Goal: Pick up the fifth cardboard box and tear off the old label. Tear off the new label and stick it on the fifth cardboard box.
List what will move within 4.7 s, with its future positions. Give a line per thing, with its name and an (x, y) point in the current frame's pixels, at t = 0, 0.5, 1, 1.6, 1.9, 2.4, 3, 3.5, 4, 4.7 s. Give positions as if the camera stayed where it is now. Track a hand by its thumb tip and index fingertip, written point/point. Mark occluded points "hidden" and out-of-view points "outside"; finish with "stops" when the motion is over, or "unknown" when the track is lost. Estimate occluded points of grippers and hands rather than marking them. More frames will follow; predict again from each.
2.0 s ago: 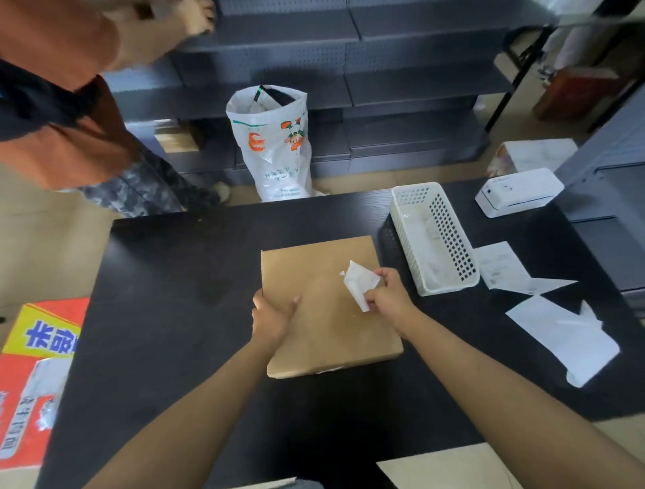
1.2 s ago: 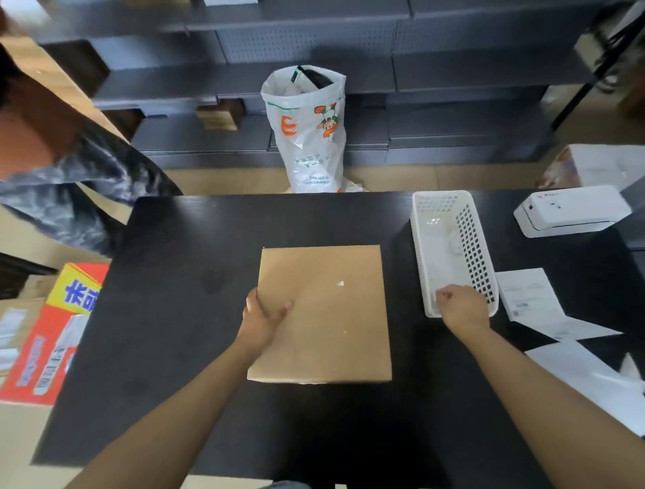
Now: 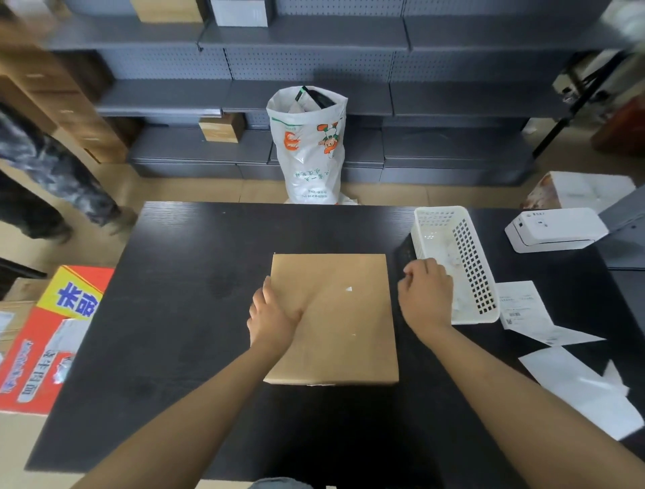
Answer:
long white label backing strip: (559, 353) (559, 353) (559, 353) (559, 353) (559, 353) (557, 358) (570, 357) (571, 356) (572, 359) (578, 358)
new printed shipping label: hidden hidden hidden hidden hidden (556, 306) (558, 294) (546, 291) (554, 293) (552, 295)
left hand: (304, 303)/(266, 277) (332, 282)/(335, 263) (469, 308)/(467, 289) (546, 330)/(537, 312) (563, 349)/(545, 334) (534, 288)/(527, 288) (567, 307)/(558, 294) (574, 307)/(553, 299) (571, 300)/(553, 303) (580, 307)/(560, 307)
right hand: (408, 276)/(408, 269) (412, 286)/(411, 276) (573, 332)/(567, 315) (631, 339)/(620, 325) (612, 343)/(600, 328) (566, 329)/(564, 317) (585, 338)/(570, 328) (583, 330)/(557, 316) (581, 332)/(554, 315) (577, 328)/(562, 316)

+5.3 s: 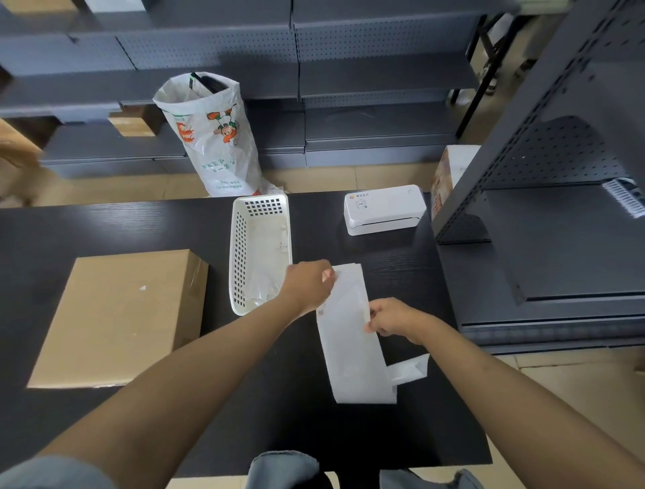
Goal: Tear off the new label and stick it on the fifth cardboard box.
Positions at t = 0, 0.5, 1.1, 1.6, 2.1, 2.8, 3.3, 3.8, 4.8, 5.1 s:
long white label backing strip: (355, 338) (368, 351) (355, 344) stops
new printed shipping label: (341, 284) (302, 232) (342, 261) (317, 257) (185, 282) (93, 305) (118, 309) stops
left hand: (333, 268)/(331, 275) (285, 240)/(285, 226) (335, 259)/(339, 255) (289, 258)/(279, 250) (152, 262)/(156, 268) (61, 286)/(68, 292) (92, 295)/(98, 295) (96, 321)/(102, 304) (105, 317)/(105, 283) (88, 300)/(83, 268)
right hand: (365, 328)/(355, 320) (401, 351)/(400, 357) (350, 240)/(348, 260) (339, 241)/(335, 249) (215, 269)/(211, 276) (114, 295)/(123, 300) (135, 300)/(143, 305) (130, 309)/(131, 286) (130, 310)/(139, 277) (131, 298)/(149, 270)

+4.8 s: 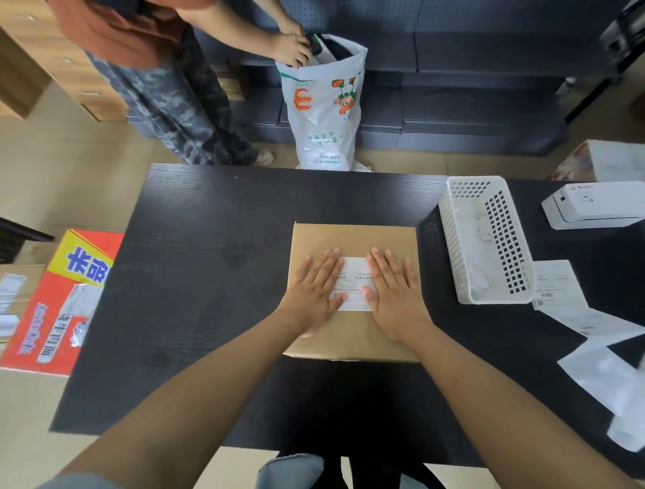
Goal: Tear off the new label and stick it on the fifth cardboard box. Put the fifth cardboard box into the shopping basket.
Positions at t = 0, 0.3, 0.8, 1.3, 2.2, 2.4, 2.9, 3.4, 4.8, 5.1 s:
brown cardboard box: (354, 292) (354, 292) (353, 293) (365, 254) outside outside outside outside outside outside
new printed shipping label: (354, 284) (353, 285) (353, 284) (368, 237) outside outside outside outside outside outside
left hand: (343, 291)/(337, 255) (331, 271)/(319, 237) (305, 272)/(296, 280) (311, 218)/(300, 233) outside outside outside outside outside outside
right hand: (367, 286)/(374, 253) (378, 275)/(386, 247) (399, 279)/(417, 284) (423, 237)/(431, 252) outside outside unknown

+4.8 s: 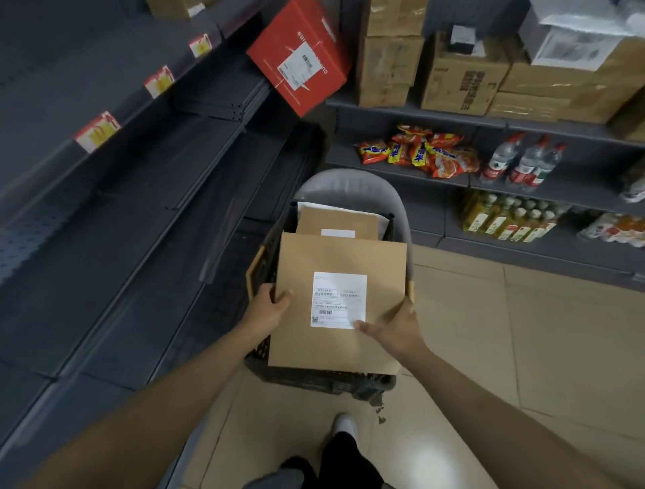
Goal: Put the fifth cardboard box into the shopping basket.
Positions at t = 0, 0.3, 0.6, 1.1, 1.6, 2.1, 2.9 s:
brown cardboard box: (338, 303) (339, 296) (340, 303) (322, 321) (320, 339) stops
new printed shipping label: (339, 300) (337, 295) (333, 320) (315, 349) hidden hidden hidden
left hand: (293, 288)/(281, 285) (293, 286)/(283, 279) (287, 312)/(278, 288) (276, 355)/(273, 302) (281, 325)/(277, 324) stops
right hand: (353, 322)/(397, 296) (352, 318)/(402, 292) (364, 339)/(397, 320) (369, 365)/(377, 340) (360, 336)/(369, 348) (360, 340)/(363, 359) (351, 339)/(365, 349)

